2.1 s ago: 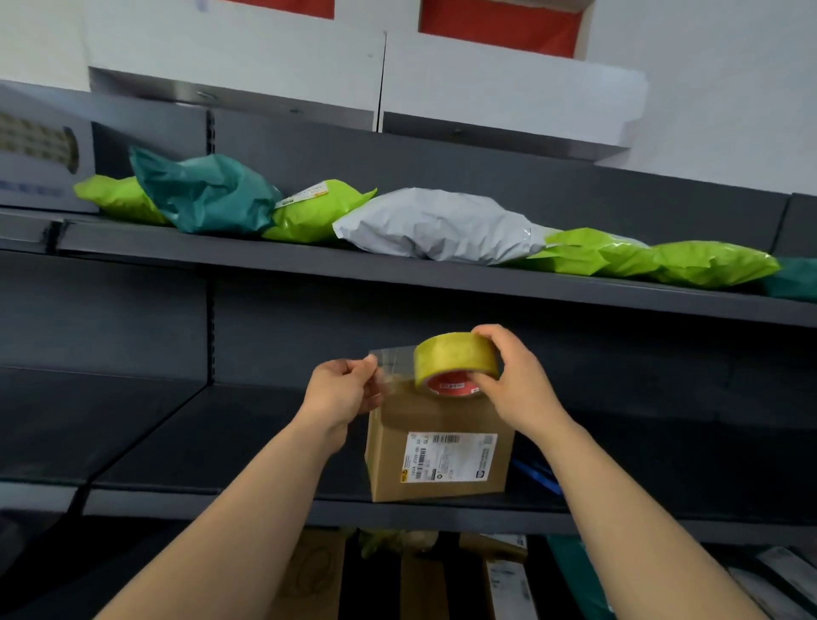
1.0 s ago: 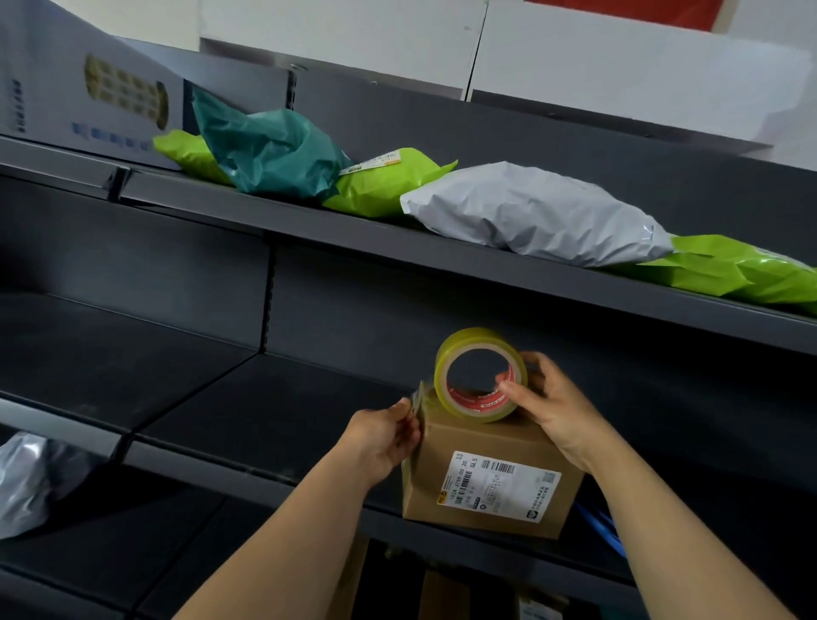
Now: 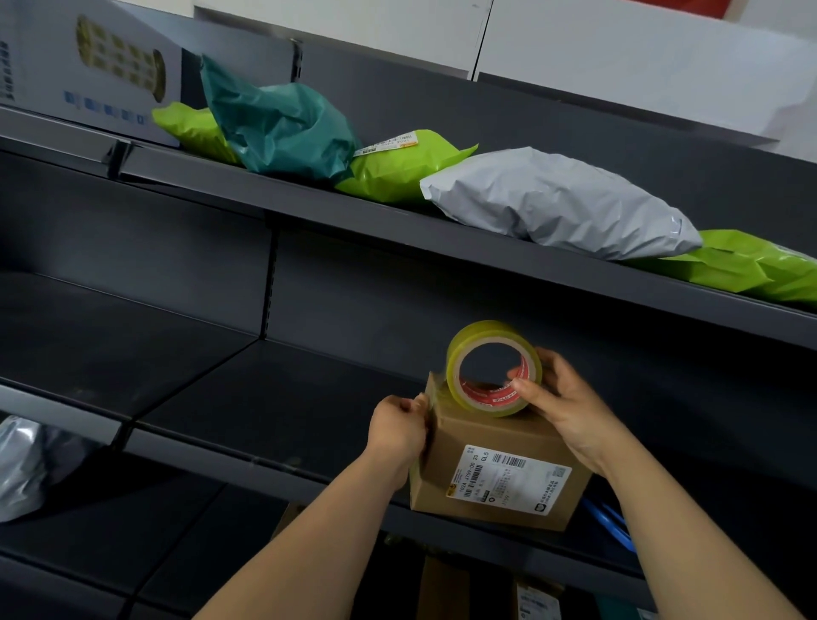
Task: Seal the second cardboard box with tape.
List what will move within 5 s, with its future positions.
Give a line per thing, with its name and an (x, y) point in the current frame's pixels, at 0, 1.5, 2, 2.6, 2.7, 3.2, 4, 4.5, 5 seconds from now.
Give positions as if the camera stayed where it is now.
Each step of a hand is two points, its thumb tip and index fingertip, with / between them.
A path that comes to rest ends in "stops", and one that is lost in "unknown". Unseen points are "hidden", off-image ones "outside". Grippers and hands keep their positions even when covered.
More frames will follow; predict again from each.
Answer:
cardboard box with white label: (500, 458) (500, 462) (481, 464) (471, 463) (473, 463) (473, 463) (469, 459) (479, 459) (472, 454)
roll of yellowish packing tape: (493, 368) (493, 368) (562, 390) (617, 421) (617, 426) (605, 470) stops
left hand: (418, 389)/(424, 406) (485, 449)/(439, 365) (443, 458)/(419, 369) (424, 453)/(416, 369) (426, 455)/(419, 369) (427, 455)/(421, 369) (471, 401)/(460, 390) (559, 458)/(520, 404) (549, 493)/(546, 394)
right hand: (507, 384)/(519, 352) (504, 389)/(516, 357) (572, 370)/(572, 338) (611, 411)/(611, 367) (615, 419)/(613, 374) (603, 467)/(601, 421) (596, 459)/(594, 420) (593, 453)/(592, 418) (610, 460)/(606, 435)

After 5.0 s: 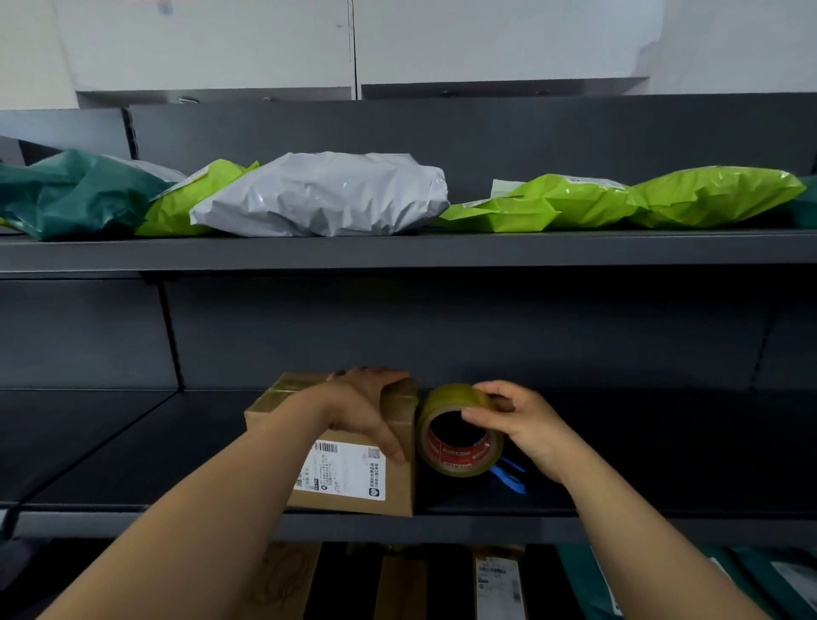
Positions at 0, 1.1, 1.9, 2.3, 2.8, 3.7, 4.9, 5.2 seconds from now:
cardboard box with white label: (338, 445) (312, 425) (277, 428) (257, 432) (275, 434) (270, 430) (191, 438) (202, 443)
roll of yellowish packing tape: (460, 430) (483, 384) (401, 410) (373, 407) (379, 408) (374, 398) (353, 386) (358, 391)
left hand: (404, 460)/(409, 369) (310, 404)/(305, 324) (242, 399)/(252, 342) (239, 363)/(240, 328) (303, 350)/(313, 336) (313, 402)/(319, 320) (129, 427)/(173, 351) (132, 427)/(179, 358)
right hand: (458, 415)/(464, 393) (478, 378)/(471, 350) (400, 398)/(397, 379) (367, 392)/(368, 371) (366, 391)/(370, 367) (378, 388)/(390, 373) (343, 379)/(351, 351) (343, 383)/(354, 358)

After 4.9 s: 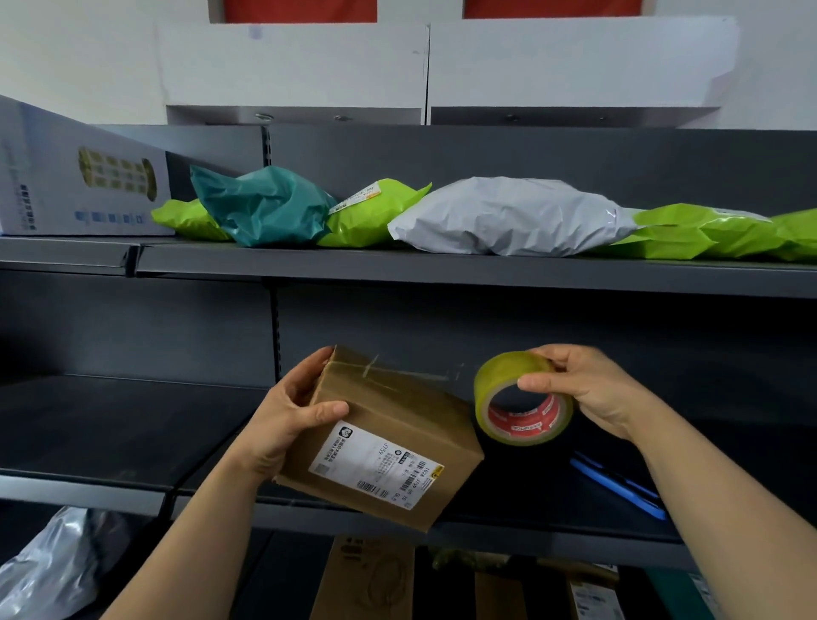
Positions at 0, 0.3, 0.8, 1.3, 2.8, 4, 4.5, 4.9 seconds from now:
cardboard box with white label: (380, 437) (386, 442) (441, 446) (459, 458) (516, 432) (444, 429) (415, 438) (423, 431)
roll of yellowish packing tape: (522, 399) (526, 404) (574, 426) (576, 454) (617, 405) (561, 416) (509, 434) (500, 445)
left hand: (350, 423)/(345, 353) (345, 423)/(346, 361) (395, 425)/(389, 368) (406, 441)/(392, 390) (577, 429)/(546, 344) (424, 398)/(407, 338) (407, 353)/(394, 341) (430, 354)/(424, 344)
right hand: (521, 391)/(510, 364) (520, 396)/(509, 371) (572, 417)/(554, 395) (567, 442)/(554, 421) (660, 405)/(631, 380) (564, 401)/(553, 377) (509, 415)/(503, 398) (513, 425)/(502, 410)

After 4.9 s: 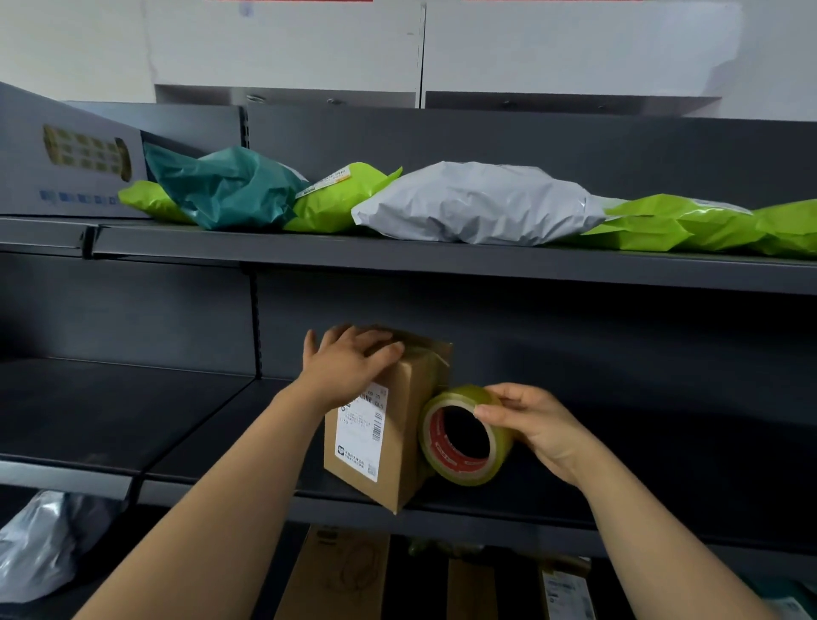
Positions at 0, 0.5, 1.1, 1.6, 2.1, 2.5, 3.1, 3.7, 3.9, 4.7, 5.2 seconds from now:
cardboard box with white label: (387, 419) (397, 417) (410, 398) (414, 394) (412, 398) (412, 398) (412, 398) (412, 398) (412, 398) (402, 404) (396, 403)
roll of yellowish packing tape: (466, 435) (455, 437) (437, 437) (437, 437) (442, 437) (421, 439) (398, 437) (392, 440) (392, 441) (358, 473) (255, 442)
blue and black utility knife: hidden hidden (552, 445) (544, 429) (504, 369) (479, 356) (495, 372) (495, 467) stops
left hand: (397, 343)/(395, 332) (407, 350)/(411, 341) (386, 351)/(372, 327) (390, 364)/(366, 344) (440, 386)/(397, 392) (421, 384)/(410, 387) (402, 379)/(391, 388) (404, 371)/(373, 380) (407, 371)/(377, 381) (368, 406)/(348, 424) (244, 381)/(235, 403)
right hand: (474, 415)/(468, 400) (459, 430)/(464, 410) (550, 458)/(547, 430) (558, 455)/(553, 427) (514, 393)/(508, 361) (501, 365)/(487, 335) (509, 396)/(502, 369) (491, 451)/(499, 422) (444, 363)/(441, 333) (396, 352)/(398, 340) (395, 362)/(401, 342)

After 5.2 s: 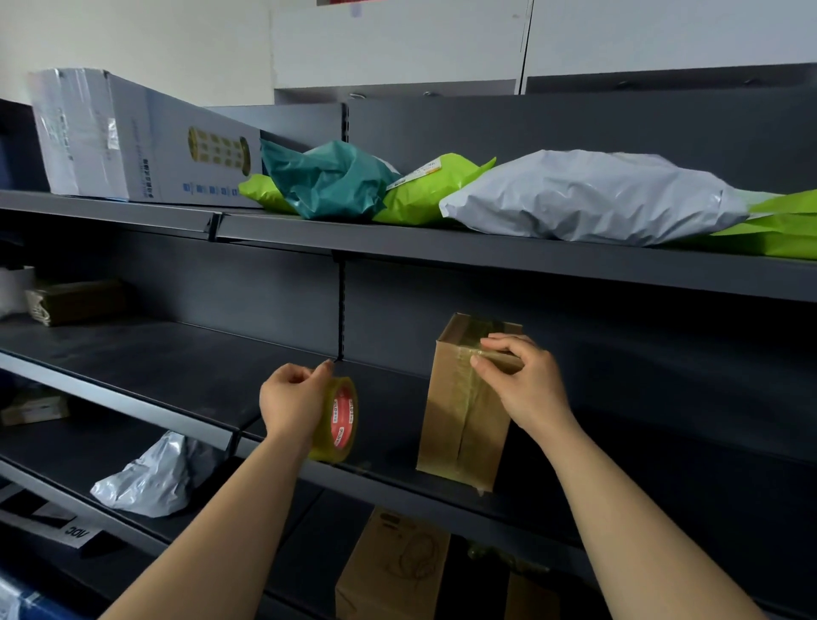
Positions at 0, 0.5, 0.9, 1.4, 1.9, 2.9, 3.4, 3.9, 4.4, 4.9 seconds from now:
cardboard box with white label: (468, 403) (461, 397) (460, 400) (464, 403) (464, 402) (466, 402) (474, 393) (465, 463) (504, 484) (503, 471)
roll of yellowish packing tape: (332, 419) (370, 410) (369, 411) (369, 412) (375, 412) (358, 417) stops
left hand: (327, 362)/(318, 381) (378, 359)/(356, 366) (393, 391)/(361, 371) (390, 403)/(353, 376) (367, 400)/(351, 410) (445, 329)/(441, 333) (447, 410)/(426, 351) (408, 428)/(413, 433) (462, 454)/(457, 429) (444, 469)/(447, 466)
right hand: (471, 360)/(479, 341) (471, 352)/(474, 341) (457, 359)/(474, 343) (476, 377)/(475, 341) (474, 379)/(475, 340) (507, 341)/(508, 338) (522, 383)/(523, 352) (507, 447)/(496, 420) (510, 428)/(538, 415) (564, 447)/(547, 472)

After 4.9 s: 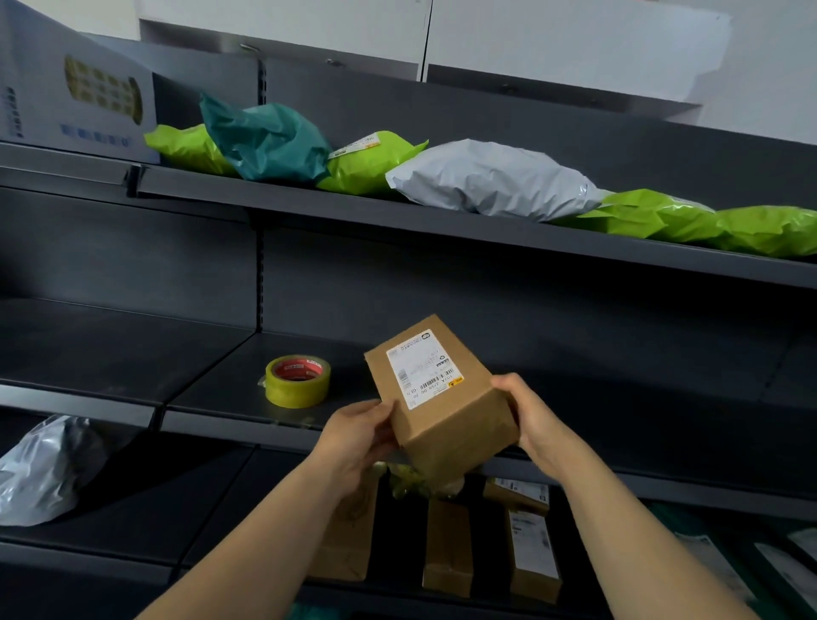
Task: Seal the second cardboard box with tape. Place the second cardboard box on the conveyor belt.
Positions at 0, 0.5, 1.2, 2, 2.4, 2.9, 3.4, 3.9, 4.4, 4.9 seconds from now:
cardboard box with white label: (442, 399) (444, 420) (706, 606) hidden hidden hidden hidden hidden hidden hidden
left hand: (393, 406)/(392, 406) (412, 390)/(398, 393) (613, 500)/(635, 532) unknown
right hand: (487, 374)/(471, 398) (501, 399)/(486, 406) outside/(790, 566) unknown

